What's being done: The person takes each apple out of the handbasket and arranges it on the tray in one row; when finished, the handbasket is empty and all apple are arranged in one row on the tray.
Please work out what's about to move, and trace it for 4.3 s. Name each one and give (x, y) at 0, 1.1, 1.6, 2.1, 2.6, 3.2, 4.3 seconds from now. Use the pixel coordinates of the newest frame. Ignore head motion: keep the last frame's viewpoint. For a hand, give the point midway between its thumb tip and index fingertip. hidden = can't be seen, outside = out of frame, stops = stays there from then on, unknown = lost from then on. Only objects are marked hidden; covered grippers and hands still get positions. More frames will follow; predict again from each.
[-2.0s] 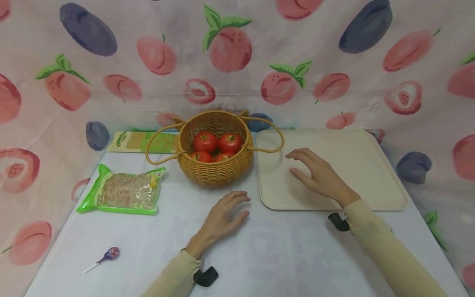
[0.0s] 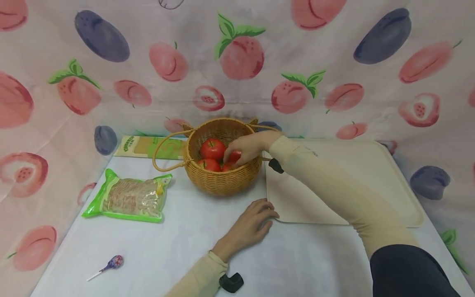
red apple: (229, 167) hidden hidden (227, 166) (227, 161) (228, 153) (241, 146)
right hand: (231, 165) (228, 173) (227, 173) (226, 169) (225, 162) (225, 152) (238, 141)

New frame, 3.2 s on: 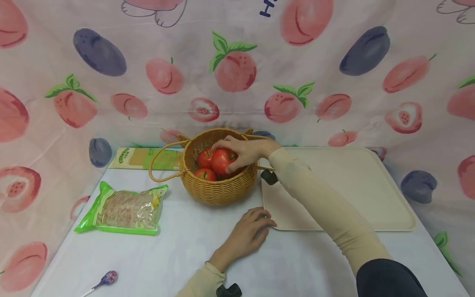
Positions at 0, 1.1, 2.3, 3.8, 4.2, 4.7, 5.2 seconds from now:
red apple: (223, 161) (236, 154) (287, 160) (304, 157) (303, 159) (303, 165) (304, 166)
right hand: (220, 161) (232, 149) (286, 153) (302, 151) (300, 153) (299, 158) (301, 159)

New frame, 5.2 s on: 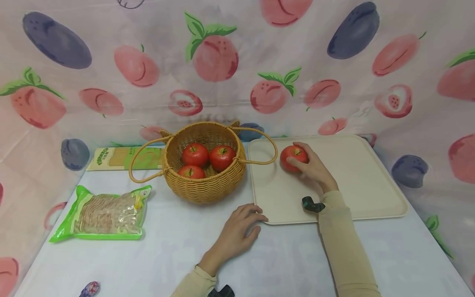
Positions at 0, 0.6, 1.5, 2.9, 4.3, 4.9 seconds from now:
right hand: (291, 151) (293, 148) (300, 139) (257, 142) (221, 151) (216, 157)

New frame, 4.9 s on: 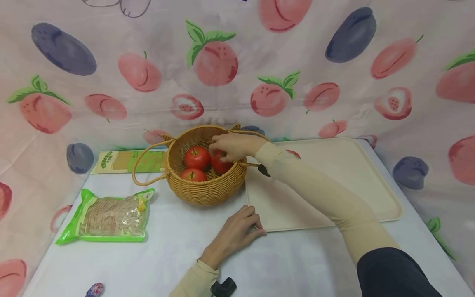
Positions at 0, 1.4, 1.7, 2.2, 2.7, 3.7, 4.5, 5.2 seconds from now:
red apple: (221, 163) (220, 164) (219, 165) (219, 166) (217, 167) (210, 163) (210, 156) (216, 149)
right hand: (218, 160) (215, 163) (215, 164) (217, 166) (216, 170) (206, 165) (205, 155) (213, 146)

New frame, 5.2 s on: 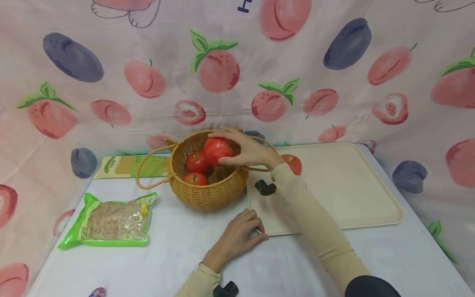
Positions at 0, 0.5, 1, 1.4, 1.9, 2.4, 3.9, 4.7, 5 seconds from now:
red apple: (218, 152) (227, 147) (240, 143) (250, 144) (262, 144) (273, 146) (302, 153) (312, 158) (314, 158)
right hand: (215, 149) (226, 144) (239, 140) (250, 140) (260, 141) (269, 144) (297, 150) (306, 155) (308, 156)

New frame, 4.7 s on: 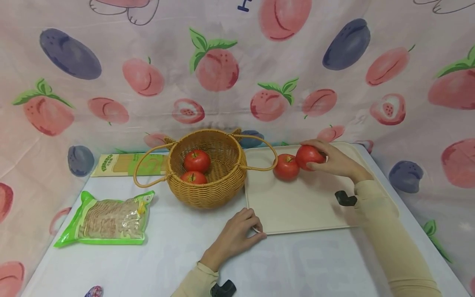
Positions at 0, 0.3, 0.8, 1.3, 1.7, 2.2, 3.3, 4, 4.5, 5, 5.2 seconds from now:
right hand: (304, 155) (306, 156) (307, 160) (305, 163) (304, 163) (302, 162) (283, 148) (262, 148) (245, 151) (231, 156) (227, 158)

